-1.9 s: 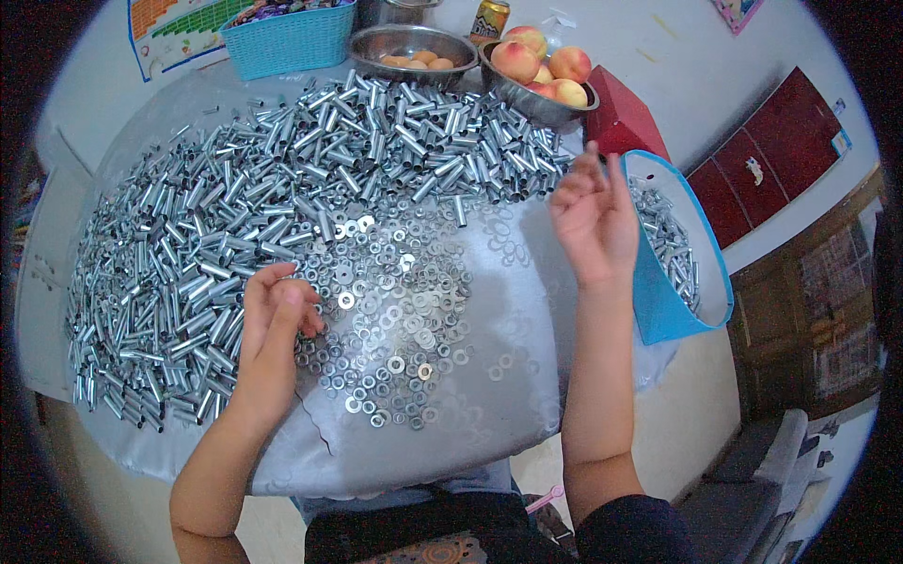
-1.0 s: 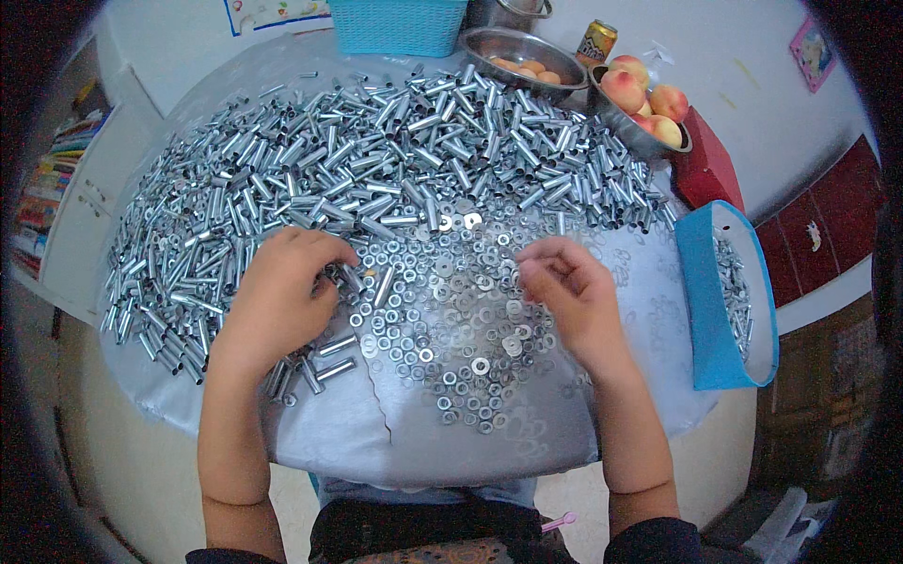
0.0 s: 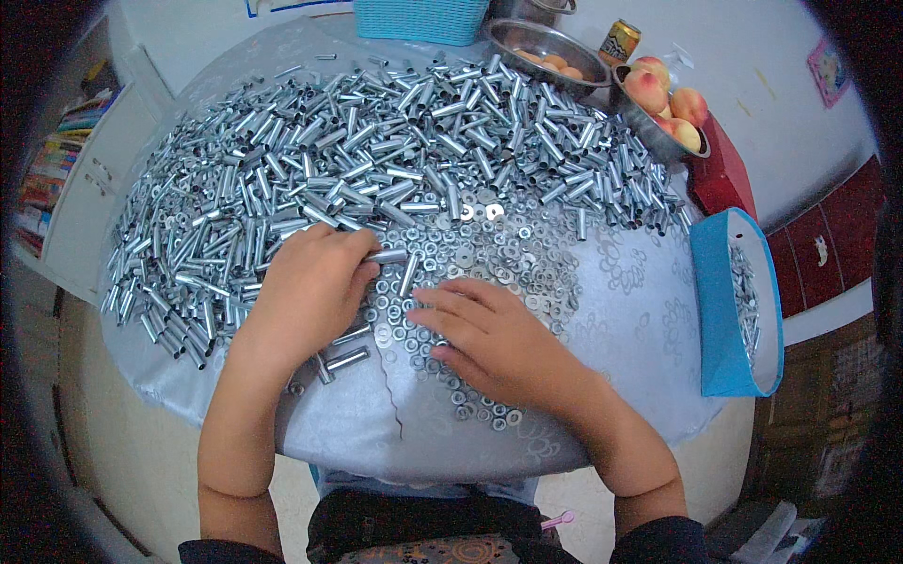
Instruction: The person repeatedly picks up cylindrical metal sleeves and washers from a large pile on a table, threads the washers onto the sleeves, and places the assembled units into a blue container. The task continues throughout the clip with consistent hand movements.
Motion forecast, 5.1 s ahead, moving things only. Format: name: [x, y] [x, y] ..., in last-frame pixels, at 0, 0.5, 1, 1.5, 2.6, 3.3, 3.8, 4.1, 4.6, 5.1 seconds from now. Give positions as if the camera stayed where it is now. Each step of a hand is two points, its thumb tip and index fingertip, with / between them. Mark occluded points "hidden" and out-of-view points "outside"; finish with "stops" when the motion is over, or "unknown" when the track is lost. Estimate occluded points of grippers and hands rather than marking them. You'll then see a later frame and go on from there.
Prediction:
silver metal sleeve: [409, 275] [413, 291] [416, 307] [484, 300] hidden hidden [473, 289] [474, 277] stops
steel bolt: hidden hidden hidden [463, 309] [458, 337] [484, 319] [503, 305] [506, 284] [494, 278] [497, 278]
left hand: [370, 270]/[365, 255] [364, 215]/[358, 207] [401, 246]/[397, 224] [466, 330]/[458, 300] [483, 357]/[465, 337] [472, 353]/[467, 323] [453, 285]/[453, 277] [441, 268]/[455, 269] [441, 273]/[452, 278] [439, 274]/[449, 277]
right hand: [443, 352]/[417, 317] [409, 328]/[391, 303] [449, 314]/[446, 296] [506, 309]/[493, 269] [491, 351]/[486, 319] [488, 352]/[479, 330] [549, 283]/[545, 260] [501, 311]/[495, 292] [513, 299]/[511, 264] [506, 303]/[505, 268]

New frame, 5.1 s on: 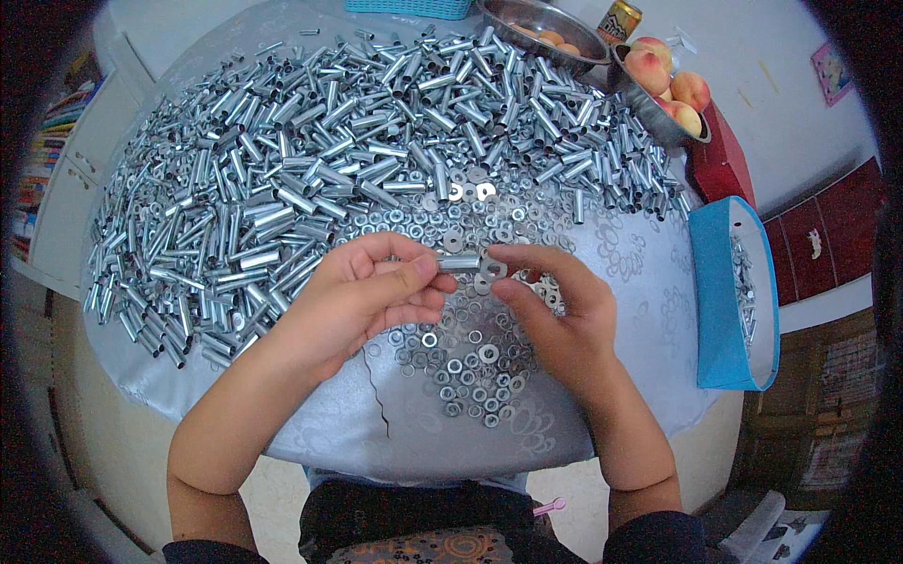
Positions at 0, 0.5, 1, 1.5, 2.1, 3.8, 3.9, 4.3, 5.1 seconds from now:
silver metal sleeve: [457, 264] [458, 271] [438, 302] [407, 265] [437, 289] [436, 287] [437, 288] [450, 297] [454, 311]
steel bolt: [487, 265] [496, 280] [468, 315] [470, 304] [472, 292] [468, 297] [469, 297] hidden hidden
flat steel washer: [491, 268] [485, 276] [453, 309] [424, 267] [457, 290] [456, 293] [457, 292] [470, 300] [475, 316]
left hand: [423, 262]/[435, 263] [430, 261]/[436, 268] [430, 246]/[421, 312] [402, 224]/[391, 288] [424, 249]/[422, 309] [422, 247]/[416, 306] [423, 247]/[417, 307] [439, 262]/[435, 315] [437, 285]/[435, 313]
right hand: [497, 293]/[496, 255] [491, 303]/[489, 261] [471, 336]/[467, 286] [474, 317]/[466, 296] [489, 307]/[486, 285] [482, 318]/[482, 282] [482, 318]/[482, 283] [479, 315]/[485, 293] [474, 331]/[482, 309]

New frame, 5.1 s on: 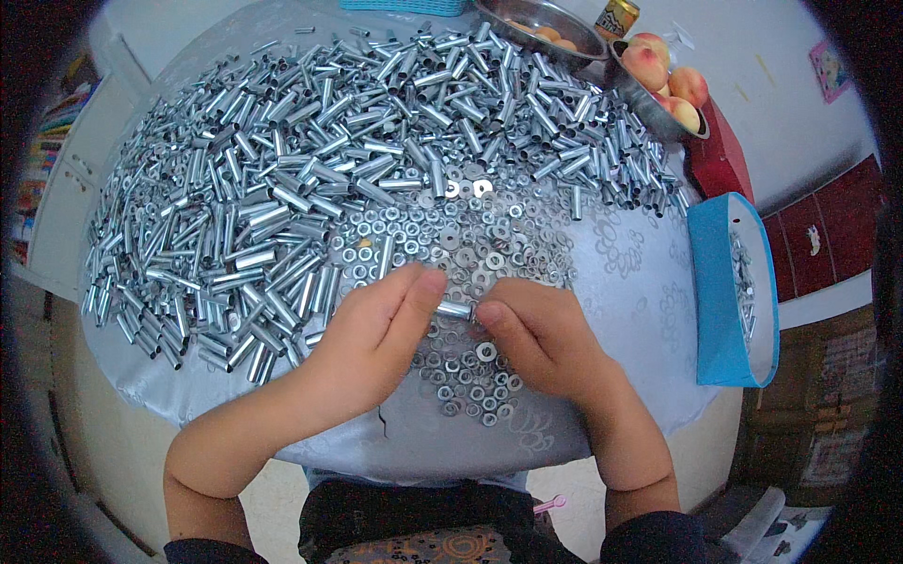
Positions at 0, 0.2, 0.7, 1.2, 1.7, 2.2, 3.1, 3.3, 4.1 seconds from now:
left hand: [434, 282]/[432, 311] [435, 280]/[429, 309] [440, 284]/[432, 313] [437, 282]/[436, 303] [437, 285]/[434, 313] [434, 281]/[434, 302] [429, 299]/[417, 316] [424, 298]/[416, 310] [369, 235]/[374, 219]
right hand: [472, 329]/[480, 307] [467, 339]/[473, 307] [461, 348]/[476, 312] [462, 339]/[479, 315] [465, 339]/[472, 312] [466, 344]/[473, 325] [461, 336]/[468, 353] [481, 300]/[482, 356] [650, 197]/[626, 190]

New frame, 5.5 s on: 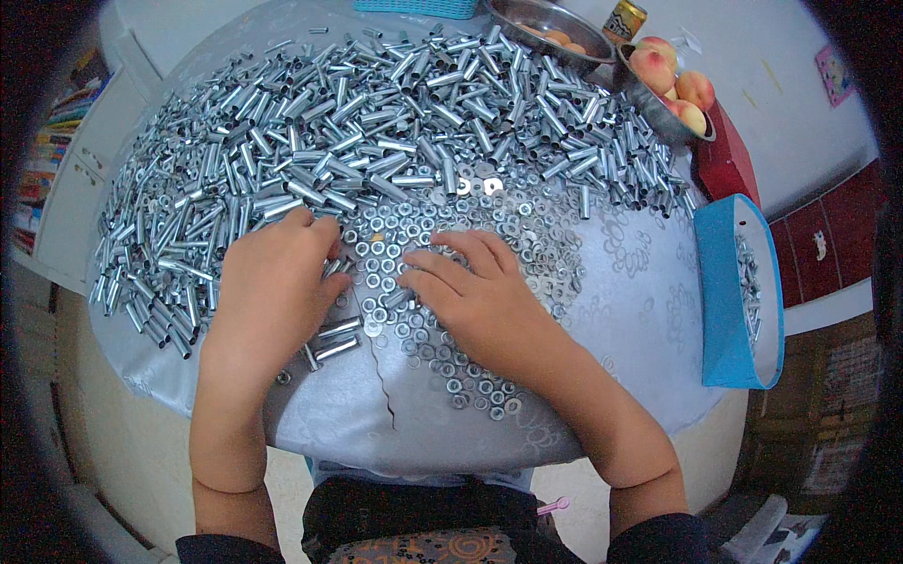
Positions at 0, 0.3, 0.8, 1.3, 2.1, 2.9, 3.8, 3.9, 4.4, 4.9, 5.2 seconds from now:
silver metal sleeve: [399, 298] [418, 299] [442, 282] [454, 284] [485, 272] [465, 238] [473, 262] [473, 259] [462, 237] [466, 240] [465, 246]
steel bolt: hidden hidden [384, 232] [409, 237] [525, 268] [498, 226] [508, 257] [508, 253] [497, 228] [499, 231] [500, 237]
flat steel washer: hidden hidden hidden hidden hidden hidden [499, 258] [497, 257] [486, 232] [489, 235] [489, 241]
left hand: [338, 286]/[324, 254] [345, 279]/[353, 243] [401, 248]/[406, 214] [415, 253]/[417, 219] [451, 271]/[461, 270] [432, 246]/[442, 246] [443, 265]/[449, 266] [440, 263]/[448, 263] [428, 242]/[437, 243] [433, 246]/[441, 246] [433, 250]/[441, 250]
right hand: [439, 302]/[413, 276] [436, 312]/[430, 286] [455, 309]/[452, 281] [459, 305]/[456, 275] [496, 287]/[513, 251] [493, 296]/[493, 280] [506, 271]/[503, 243] [505, 270]/[504, 240] [485, 296]/[475, 276] [483, 290]/[486, 278] [511, 258]/[511, 250]

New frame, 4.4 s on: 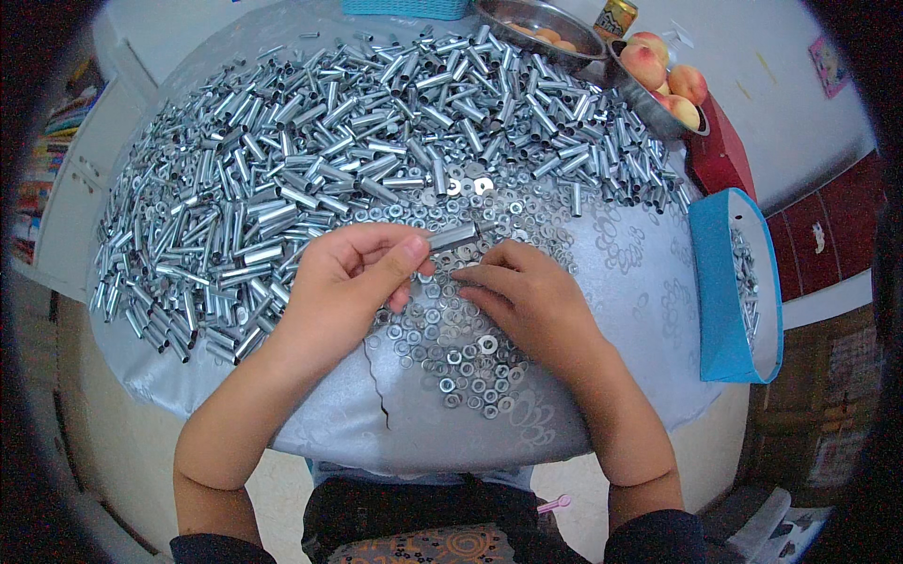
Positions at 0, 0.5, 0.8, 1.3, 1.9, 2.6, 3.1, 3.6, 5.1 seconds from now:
silver metal sleeve: [451, 237] [455, 240] [455, 246] [459, 253] [475, 277] [462, 240] [463, 245] [461, 253] [467, 270]
steel bolt: [487, 227] [489, 230] [490, 236] [493, 245] [498, 238] [504, 229] [505, 235] [502, 244] hidden
flat steel washer: [476, 231] [479, 234] [479, 240] [483, 247] [487, 241] [492, 233] [492, 238] [489, 248] [492, 267]
left hand: [418, 243]/[428, 243] [423, 247]/[432, 247] [423, 251]/[432, 250] [428, 257]/[435, 258] [443, 278]/[452, 273] [423, 245]/[438, 239] [428, 254]/[441, 243] [429, 258]/[440, 251] [435, 273]/[440, 261]
right hand: [478, 296]/[468, 276] [475, 289]/[478, 277] [502, 257]/[502, 249] [510, 255]/[509, 237] [506, 295]/[504, 267] [452, 310]/[436, 281] [459, 311]/[449, 286] [486, 280]/[491, 247] [502, 272]/[499, 254]

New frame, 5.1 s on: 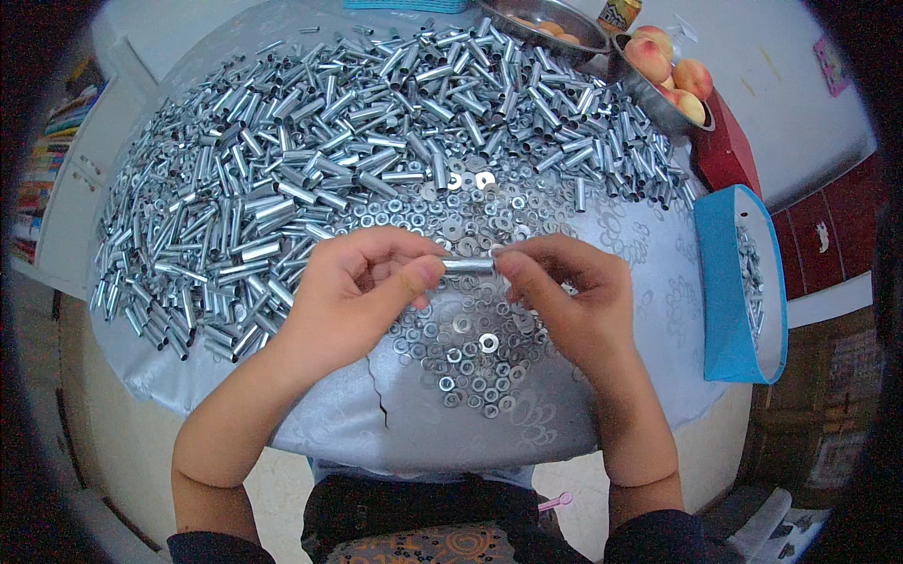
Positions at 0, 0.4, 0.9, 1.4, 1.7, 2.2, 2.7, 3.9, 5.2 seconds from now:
silver metal sleeve: [467, 266] [467, 264] [465, 268] [468, 273] [469, 280] [468, 278] [465, 277] [454, 296] [700, 199]
flat steel washer: [492, 264] [492, 263] [492, 268] [495, 274] [496, 284] [496, 282] [493, 283] [478, 303] hidden
steel hex nut: [504, 264] [508, 263] [506, 267] [508, 274] [508, 287] [507, 284] [505, 286] hidden hidden
left hand: [434, 269]/[439, 257] [431, 267]/[438, 258] [433, 273]/[441, 260] [434, 273]/[442, 264] [433, 273]/[442, 266] [432, 268]/[441, 263] [430, 266]/[440, 266] [431, 269]/[444, 282] [387, 224]/[388, 200]
right hand: [503, 269]/[500, 250] [498, 279]/[498, 254] [501, 279]/[501, 262] [496, 300]/[497, 260] [497, 307]/[499, 282] [493, 305]/[498, 269] [489, 302]/[498, 277] [480, 298]/[494, 303] [715, 191]/[696, 188]

